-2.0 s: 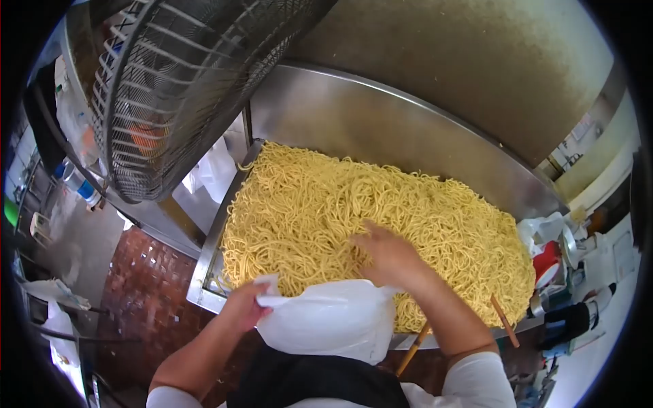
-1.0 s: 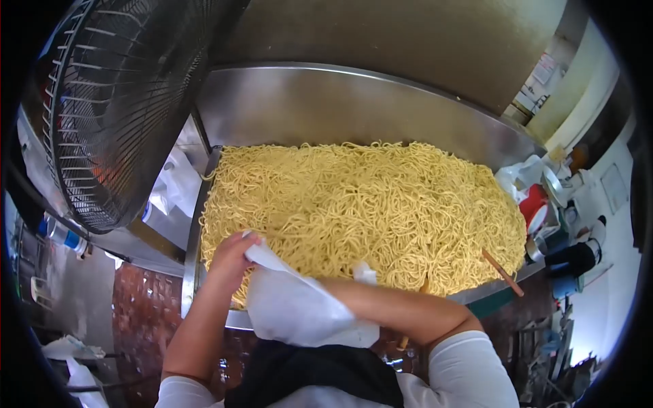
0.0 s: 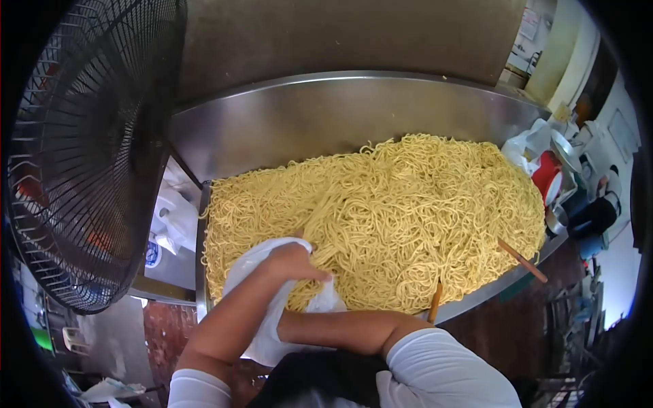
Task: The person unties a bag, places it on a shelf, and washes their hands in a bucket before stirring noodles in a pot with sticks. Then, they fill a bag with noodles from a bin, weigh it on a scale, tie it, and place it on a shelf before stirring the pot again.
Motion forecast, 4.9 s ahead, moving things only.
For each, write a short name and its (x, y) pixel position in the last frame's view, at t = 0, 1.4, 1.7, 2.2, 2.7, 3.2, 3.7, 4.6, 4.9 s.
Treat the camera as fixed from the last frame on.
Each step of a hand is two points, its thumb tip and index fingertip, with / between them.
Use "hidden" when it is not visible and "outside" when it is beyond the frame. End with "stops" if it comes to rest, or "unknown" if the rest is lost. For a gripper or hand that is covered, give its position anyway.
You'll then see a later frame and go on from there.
white plastic bag: (267, 304) (285, 346) (285, 347) (273, 349) (258, 359) (250, 313) (287, 345) (266, 358) (269, 363)
left hand: (327, 265)/(316, 242) (235, 375)/(234, 327) (231, 369)/(237, 334) (224, 343)/(217, 321) (239, 261)/(261, 229) (300, 285)/(286, 278) (265, 301)/(279, 253) (224, 347)/(222, 316) (229, 352)/(224, 318)
right hand: (236, 341)/(233, 338) (329, 215)/(326, 212) (403, 130)/(403, 122) (265, 309)/(256, 283) (232, 317)/(226, 293) (242, 352)/(234, 345) (268, 251)/(265, 241) (410, 168)/(416, 162) (382, 173)/(383, 171)

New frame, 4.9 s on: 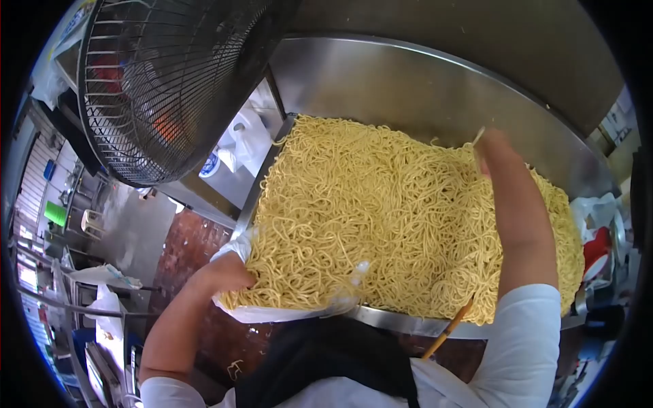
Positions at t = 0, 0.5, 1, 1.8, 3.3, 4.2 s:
white plastic bag: (288, 304) (284, 300) (271, 286) (331, 272) (276, 292) (226, 280)
left hand: (254, 279)/(265, 243) (271, 266)/(269, 256) (271, 221)/(274, 193) (333, 219)/(340, 181) (234, 266)/(246, 235) (179, 198)/(233, 144)
right hand: (470, 167)/(471, 167) (319, 250)/(320, 240) (249, 255)/(246, 252) (371, 204)/(361, 164) (261, 193)/(263, 185) (258, 246)/(249, 225)

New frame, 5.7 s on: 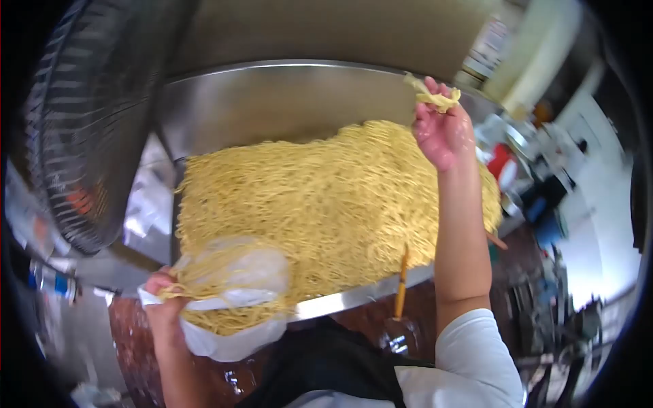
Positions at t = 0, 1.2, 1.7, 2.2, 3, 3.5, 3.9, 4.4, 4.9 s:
white plastic bag: (231, 298) (241, 296) (238, 314) (219, 301) (227, 292) (214, 291) (222, 286) stops
left hand: (188, 296)/(173, 286) (207, 275)/(193, 273) (180, 295)/(173, 271) (203, 261)/(183, 225) (187, 313)/(182, 298) (207, 307)/(190, 270) (186, 266)/(178, 258) (212, 247)/(210, 237) (187, 303)/(184, 284)
right hand: (435, 91)/(418, 82) (544, 322)/(539, 319) (219, 286)/(195, 239) (125, 239)/(142, 239) (285, 286)/(282, 269) (242, 246)/(226, 244) (170, 235)/(165, 236) (214, 250)/(207, 233) (294, 200)/(307, 208)

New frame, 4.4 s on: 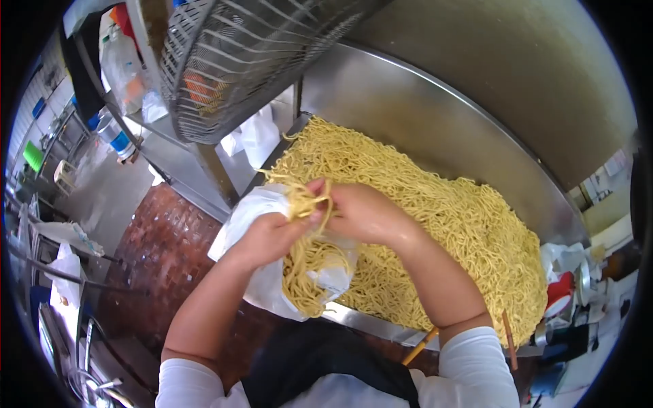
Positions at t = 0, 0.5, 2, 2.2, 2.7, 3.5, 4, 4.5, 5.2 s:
white plastic bag: (286, 255) (284, 251) (276, 257) (276, 260) (273, 259) (291, 265) (326, 288) (532, 332) (613, 302)
left hand: (311, 214)/(311, 202) (243, 241)/(252, 223) (219, 228)/(230, 192) (227, 210)/(243, 175) (263, 193)/(263, 208) (298, 285)/(298, 235) (307, 234)/(302, 242) unknown
right hand: (313, 218)/(315, 199) (397, 216)/(400, 230) (305, 215)/(313, 215) (307, 274)/(332, 260) (283, 208)/(313, 205) (347, 264)/(351, 260) (487, 379)/(485, 374) (527, 352)/(510, 344) (602, 312)/(597, 303)

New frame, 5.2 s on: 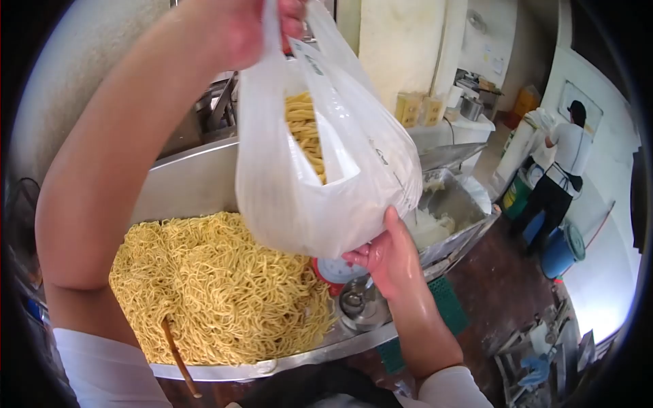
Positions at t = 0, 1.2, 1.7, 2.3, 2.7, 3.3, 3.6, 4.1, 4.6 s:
white plastic bag: (324, 163) hidden (344, 176) (347, 169) (346, 165) (340, 176) (323, 169) hidden hidden
handful of yellow noodles: hidden hidden hidden (337, 96) (309, 45) (62, 163) (31, 275) hidden hidden

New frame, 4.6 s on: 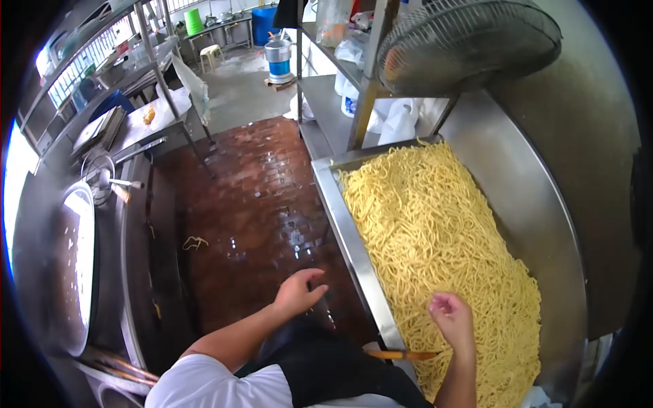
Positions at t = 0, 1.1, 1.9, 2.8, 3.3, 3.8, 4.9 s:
long wooden stick: (120, 373) (120, 373) (127, 367) (62, 344) hidden (52, 321) (63, 313)
long wooden stick: (127, 365) (127, 365) (127, 356) (43, 261) (64, 280) (62, 224) (46, 214)
left hand: (325, 287)/(321, 271) (271, 208)/(271, 192) (147, 367)/(148, 369) (83, 373)/(86, 373) unknown
right hand: (430, 307)/(435, 296) (423, 195)/(422, 193) (139, 365)/(152, 367) (34, 241)/(35, 245) (61, 288)/(62, 285) (62, 209)/(61, 209) (47, 190)/(46, 192)

